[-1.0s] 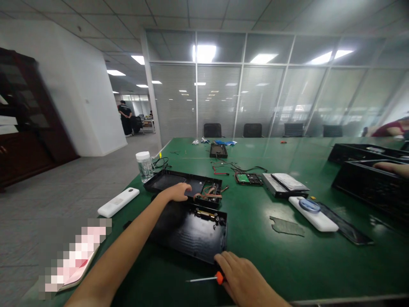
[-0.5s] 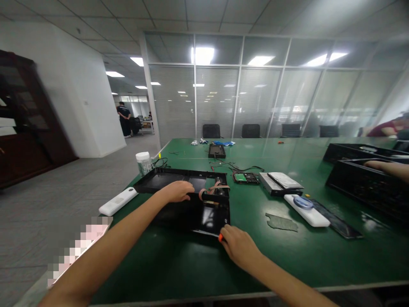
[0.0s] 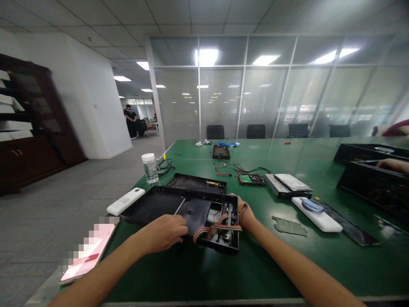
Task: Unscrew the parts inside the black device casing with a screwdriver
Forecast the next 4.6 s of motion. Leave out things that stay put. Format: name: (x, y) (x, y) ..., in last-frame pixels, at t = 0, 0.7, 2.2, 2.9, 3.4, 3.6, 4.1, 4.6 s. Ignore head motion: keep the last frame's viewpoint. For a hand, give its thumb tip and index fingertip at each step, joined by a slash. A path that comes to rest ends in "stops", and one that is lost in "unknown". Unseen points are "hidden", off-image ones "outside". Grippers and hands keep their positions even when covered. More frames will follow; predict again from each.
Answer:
orange-handled screwdriver: (227, 223) (229, 204) (238, 203) (232, 203) (221, 198) stops
black cover panel with gold strip: (194, 201) (195, 186) stops
left hand: (183, 241)/(181, 240) (199, 213)/(200, 207) (215, 212)/(218, 214) stops

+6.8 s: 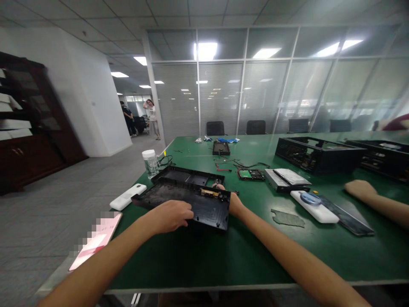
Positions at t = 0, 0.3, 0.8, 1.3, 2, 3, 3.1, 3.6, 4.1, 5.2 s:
orange-handled screwdriver: (242, 211) (244, 201) (242, 196) (241, 196) (241, 196) (240, 197) (235, 200) (234, 200) (222, 195) (222, 192)
black cover panel with gold strip: (185, 205) (183, 212) stops
left hand: (188, 225)/(187, 224) (184, 235)/(184, 234) (216, 216)/(218, 211) (217, 211)/(215, 212) (221, 208)/(220, 209) (219, 210)/(221, 206) stops
right hand: (222, 199)/(216, 192) (247, 199)/(242, 194) (238, 196)/(239, 199) (236, 196)/(237, 199) (236, 196)/(238, 200) (252, 184)/(250, 189) (245, 188)/(244, 193) (243, 190)/(243, 194) (221, 189)/(225, 189) (218, 180)/(225, 182)

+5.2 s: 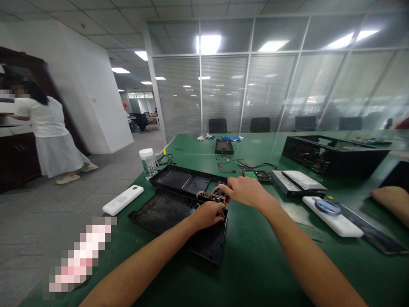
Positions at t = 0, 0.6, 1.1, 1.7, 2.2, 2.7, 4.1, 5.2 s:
orange-handled screwdriver: (227, 201) (227, 199) (280, 144) (215, 295) (234, 263) hidden (241, 204) (242, 207)
black casing with ribbon cables: (188, 182) (188, 182) (188, 182) (187, 183) (188, 183) (182, 225) (176, 219) (174, 220)
black cover panel with gold strip: (181, 223) (181, 223) (181, 223) (185, 228) (197, 225) hidden (195, 186) (195, 186)
left hand: (222, 220)/(226, 213) (223, 220)/(227, 213) (222, 225)/(224, 226) (198, 196)/(197, 193) (198, 201)/(202, 198) (188, 258)/(190, 259) (215, 210)/(218, 210) (215, 215)/(219, 216)
right hand: (222, 186)/(230, 188) (224, 185)/(233, 190) (278, 158)/(273, 158) (226, 296)/(219, 273) (242, 262)/(239, 259) unknown

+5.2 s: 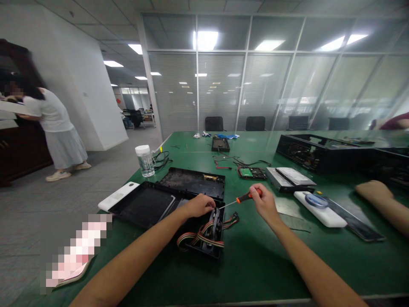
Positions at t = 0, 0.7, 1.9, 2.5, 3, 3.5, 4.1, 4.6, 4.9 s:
orange-handled screwdriver: (238, 200) (230, 202) (220, 194) (221, 193) (253, 175) (242, 192) (238, 193) (232, 205) (213, 270)
left hand: (212, 210)/(215, 210) (212, 210)/(216, 210) (211, 209)/(216, 211) (211, 210)/(216, 211) (198, 207)/(201, 209) (200, 218)/(204, 213) (196, 227)/(202, 221) (195, 206)/(198, 208) (195, 197)/(196, 194)
right hand: (252, 189)/(251, 193) (236, 196)/(239, 197) (216, 178)/(225, 181) (221, 178)/(226, 185) (246, 187)/(248, 185) (234, 203)/(235, 198) (233, 204)/(233, 201) (226, 211)/(223, 212) (217, 268)/(207, 247)

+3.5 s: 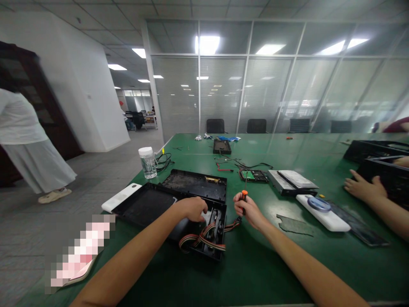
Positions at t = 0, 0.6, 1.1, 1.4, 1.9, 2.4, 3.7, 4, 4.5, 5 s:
orange-handled screwdriver: (245, 194) (241, 195) (235, 208) (216, 272) (248, 303) hidden (237, 204) stops
black casing with ribbon cables: (173, 217) (173, 217) (173, 217) (174, 217) (192, 229) hidden (187, 183) stops
black cover panel with gold strip: (195, 184) (195, 184) (195, 184) (195, 184) (193, 182) (191, 214) (179, 219) stops
left hand: (203, 220)/(206, 215) (199, 229)/(205, 223) (197, 208)/(200, 210) (198, 199)/(198, 196) (199, 194)/(201, 193) (190, 235)/(189, 237) (210, 211)/(207, 213) (212, 212)/(211, 213) (221, 215)/(221, 215) (222, 215)/(220, 217)
right hand: (237, 205)/(238, 201) (236, 207)/(235, 203) (229, 213)/(226, 214) (220, 271)/(210, 249) (245, 286)/(237, 266) unknown

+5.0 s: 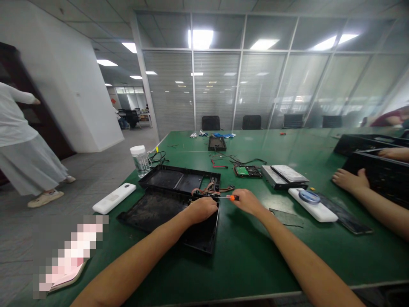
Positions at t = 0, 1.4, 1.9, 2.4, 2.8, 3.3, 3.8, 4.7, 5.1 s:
orange-handled screwdriver: (231, 198) (230, 198) (229, 200) (228, 201) (223, 197) (217, 189) (217, 191) stops
left hand: (216, 211)/(214, 214) (213, 213)/(217, 203) (213, 213)/(218, 202) (213, 213)/(218, 203) (212, 213)/(218, 203) stops
right hand: (232, 199)/(234, 202) (241, 183)/(241, 191) (238, 187)/(238, 194) (236, 189)/(237, 195) (228, 191)/(228, 189) (211, 185)/(215, 181) (215, 178)/(221, 182) stops

